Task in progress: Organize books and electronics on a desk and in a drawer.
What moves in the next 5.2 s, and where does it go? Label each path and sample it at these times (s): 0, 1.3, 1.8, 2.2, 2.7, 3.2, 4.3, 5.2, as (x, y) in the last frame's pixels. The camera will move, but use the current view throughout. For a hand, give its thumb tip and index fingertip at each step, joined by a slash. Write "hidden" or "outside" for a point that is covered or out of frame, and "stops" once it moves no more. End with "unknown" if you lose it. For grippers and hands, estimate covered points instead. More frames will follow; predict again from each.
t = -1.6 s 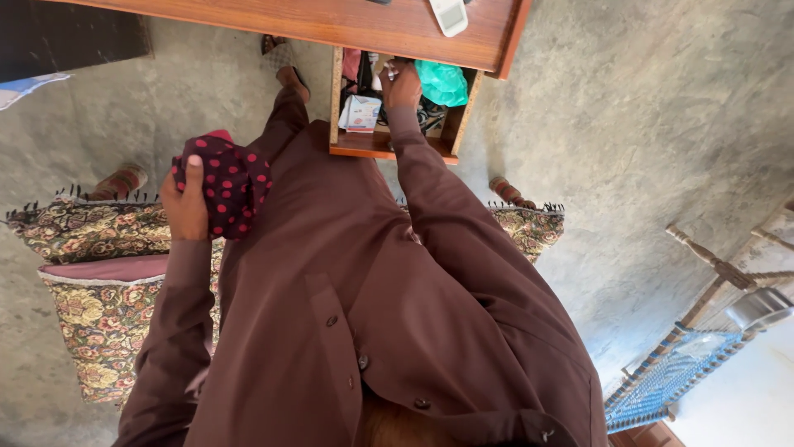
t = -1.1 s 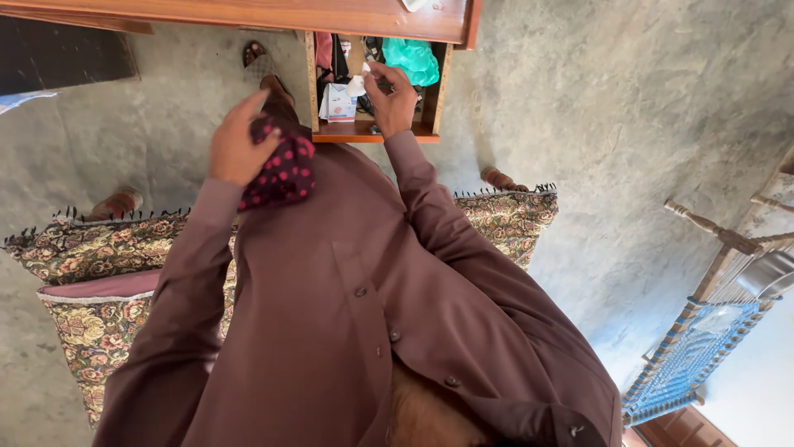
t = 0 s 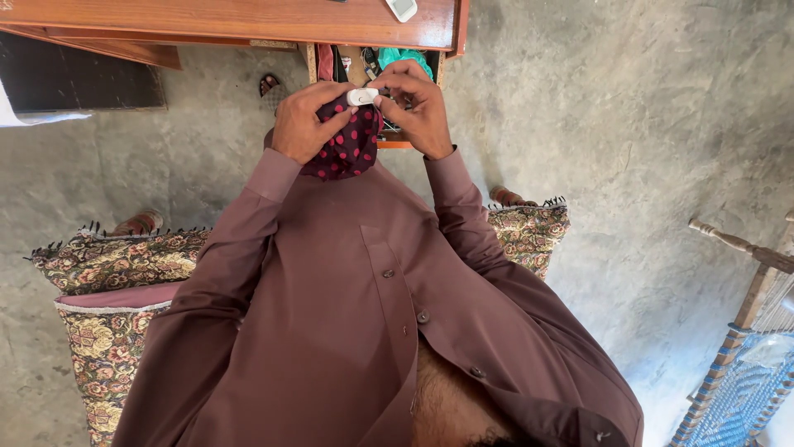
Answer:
maroon polka-dot cloth: (344, 143) (344, 148) (314, 140) (308, 137) (307, 142) (287, 164) (259, 181) (236, 190)
white earbuds case: (362, 96) (378, 101) (458, 20) (461, 4) (436, 36) stops
left hand: (354, 111)/(352, 88) (353, 114)/(348, 90) (307, 102)/(299, 93) (294, 100)/(289, 95) (287, 102)/(284, 110) (272, 131)/(266, 131) (252, 171)/(237, 159) (229, 178)/(213, 168)
right hand: (379, 102)/(373, 86) (371, 113)/(366, 87) (442, 35)/(453, 30) (446, 21)/(448, 22) (434, 68)/(431, 70) (395, 119)/(393, 116) (358, 136)/(352, 124) (349, 100)/(356, 88)

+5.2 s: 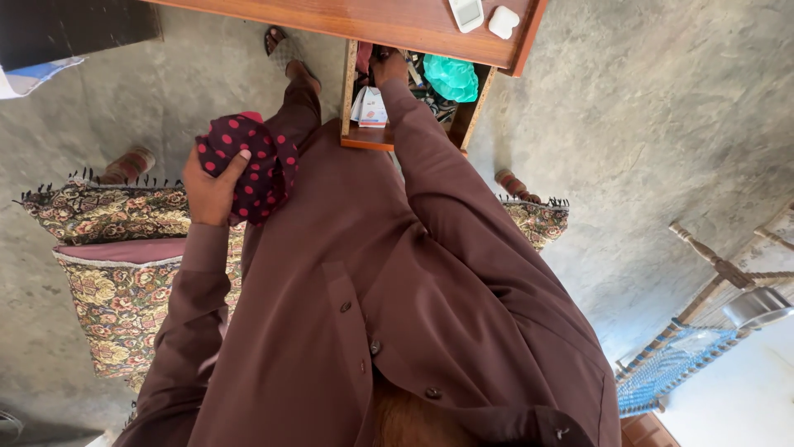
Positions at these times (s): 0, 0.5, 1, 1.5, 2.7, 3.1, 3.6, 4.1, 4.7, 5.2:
maroon polka-dot cloth: (252, 165) (257, 161) (258, 167) (267, 158) (365, 150) (373, 157) stops
black keypad phone: hidden hidden hidden (394, 71) (409, 78) (415, 79) (414, 74) (420, 81) (417, 87) (417, 87)
left hand: (246, 152)/(228, 138) (251, 147)/(235, 134) (252, 155)/(234, 145) (262, 146)/(239, 134) (375, 113)/(372, 87) (394, 133)/(388, 97) (401, 132)/(392, 92) (404, 138)/(397, 98) (403, 121)/(387, 94) (403, 133)/(391, 96)
right hand: (372, 57)/(381, 43) (373, 68)/(380, 60) (366, 71)/(378, 54) (398, 64)/(410, 57) (418, 83)/(408, 71) (419, 84)/(415, 55) (418, 80)/(416, 55) (426, 80)/(410, 51) (422, 89)/(408, 53) (429, 87)/(419, 50)

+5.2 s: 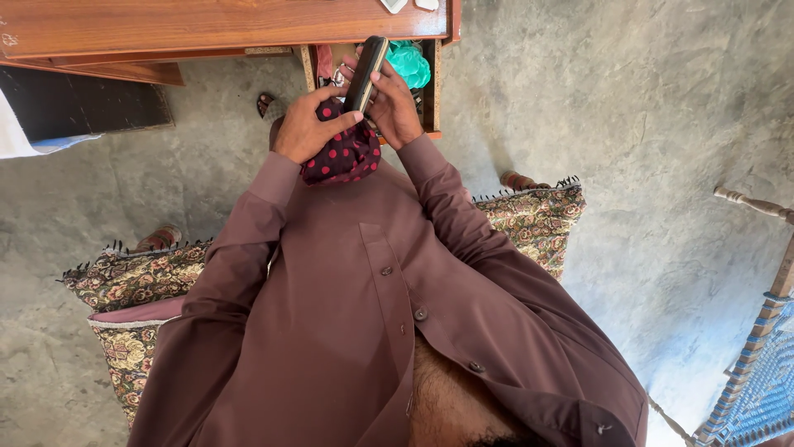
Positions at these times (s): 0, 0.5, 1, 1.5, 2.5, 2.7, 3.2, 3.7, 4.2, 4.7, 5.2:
maroon polka-dot cloth: (344, 147) (339, 157) (305, 154) (278, 165) (278, 178) (277, 182) (278, 184) (279, 184) (275, 187) (273, 190) (272, 195)
black keypad phone: (365, 77) (354, 91) (334, 96) (307, 27) hidden hidden hidden hidden hidden hidden hidden
wooden drawer: (375, 92) (375, 92) (375, 92) (375, 92) (363, 103) (364, 103) (359, 109) (358, 115) (357, 100) (362, 95) (362, 95)
left hand: (359, 118)/(346, 92) (351, 128)/(340, 115) (306, 122)/(300, 113) (265, 131)/(260, 129) (269, 146)/(265, 144) (269, 150)/(264, 148) (268, 151)/(265, 150) (269, 150)/(266, 148) (265, 155)/(262, 153) (262, 157)/(261, 155) (258, 162)/(255, 159)
right hand: (374, 73)/(361, 47) (348, 88)/(352, 63) (356, 69)/(360, 73) (327, 33)/(334, 40) (375, 157)/(372, 145) (376, 149)/(372, 144) (374, 161)/(372, 161) (374, 173)/(374, 172) (376, 156)/(370, 149) (356, 143)/(366, 126) (349, 126)/(355, 120)

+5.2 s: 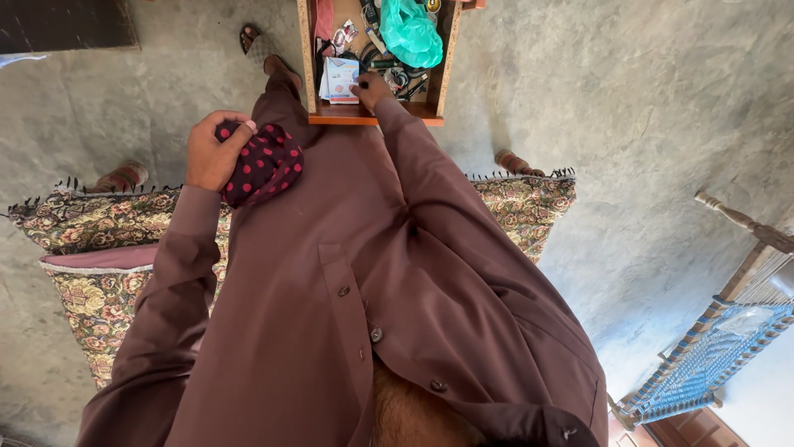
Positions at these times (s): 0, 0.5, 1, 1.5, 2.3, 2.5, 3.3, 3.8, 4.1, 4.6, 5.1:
maroon polka-dot cloth: (263, 164) (265, 162) (266, 165) (267, 167) (268, 173) (262, 179) (285, 154) (295, 144) (302, 133) (333, 113) (353, 86)
coiled black cable with blue plugs: (392, 73) (392, 73) (392, 73) (391, 83) (399, 82) (394, 79) (412, 63) (426, 70) (432, 73) (434, 63) outside
green plastic bag: (411, 34) (411, 34) (411, 34) (411, 34) (411, 34) (411, 34) (440, 39) (443, 54) stops
left hand: (250, 126)/(246, 121) (256, 126)/(251, 121) (257, 128)/(253, 125) (258, 130)/(256, 127) (260, 135)/(258, 132) (252, 141)/(251, 138) (276, 118)/(271, 114) (286, 105)/(283, 102) (293, 94)/(292, 87) (358, 81)/(331, 12) (348, 9)/(348, 10)
right hand: (349, 88)/(356, 82) (347, 98)/(351, 91) (367, 101)/(369, 98) (370, 107)/(376, 103) (367, 105)/(369, 94) (359, 105)/(374, 80) (414, 60)/(421, 52) (438, 66)/(434, 63) (444, 66)/(440, 59) (439, 58)/(441, 39) (347, 110)/(379, 35)

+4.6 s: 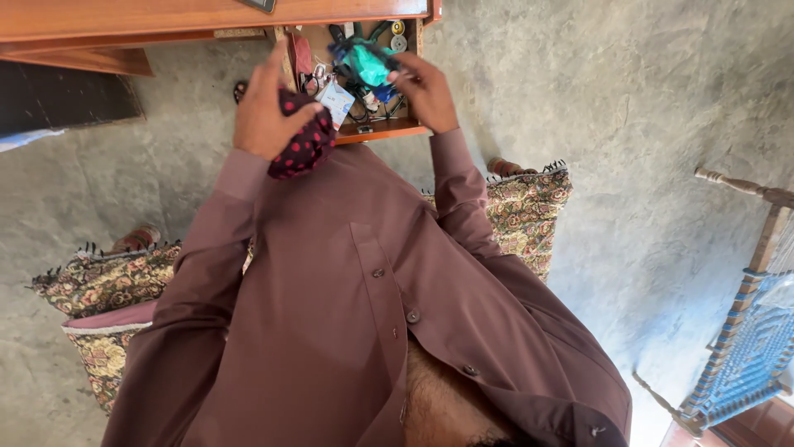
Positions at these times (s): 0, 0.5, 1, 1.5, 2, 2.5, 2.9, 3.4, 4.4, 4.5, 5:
maroon polka-dot cloth: (301, 134) (316, 108) (379, 19) (291, 47) (256, 63) (317, 67) (390, 109) (347, 96) (403, 98) (415, 101) (344, 101)
coiled black cable with blue plugs: (367, 67) (317, 19) (291, 22) (300, 35) (309, 47) (245, 40) (296, 75) (321, 91) (376, 38) stops
left hand: (319, 103)/(286, 48) (304, 45)/(306, 47) (289, 41)/(288, 33) (278, 50)/(293, 69) (197, 29)/(239, 35) (170, 28)/(208, 63) (251, 50)/(260, 79) (278, 53)/(281, 88) (264, 95)/(274, 108) (264, 97)/(273, 110) (345, 118)/(322, 71)
right hand: (394, 74)/(393, 58) (310, 127)/(323, 56) (376, 61)/(385, 2) (308, 92)/(288, 31) (289, 113)/(246, 68) (356, 108)/(333, 80) (423, 88)/(409, 90) (370, 90)/(356, 80) (426, 88)/(434, 84) (439, 92)/(445, 86) (366, 75)/(346, 71)

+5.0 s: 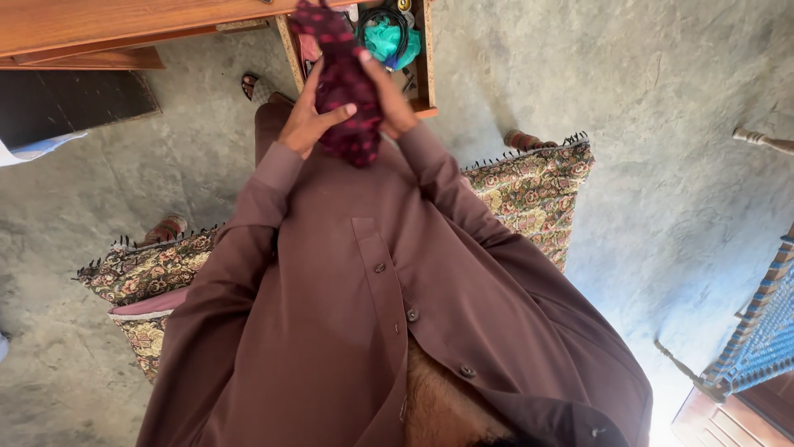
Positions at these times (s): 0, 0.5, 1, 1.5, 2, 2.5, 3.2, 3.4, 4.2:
maroon polka-dot cloth: (346, 89) (259, 93) (263, 101) (256, 84) (252, 63) (278, 13) (248, 20) (273, 19) (319, 11)
white remote control: hidden hidden outside outside outside (250, 48) (294, 35) (337, 31) (343, 56)
left hand: (349, 109)/(321, 58) (251, 104)/(245, 82) (236, 94)/(235, 80) (236, 78)/(236, 66) (227, 60)/(224, 40) (235, 40)/(245, 24) (195, 10)/outside (223, 15)/(287, 1) (296, 45)/(325, 22)
right hand: (367, 60)/(346, 57) outside outside outside outside (254, 79)/(240, 27) (300, 65)/(279, 10) (343, 70)/(319, 23) (338, 88)/(350, 27)

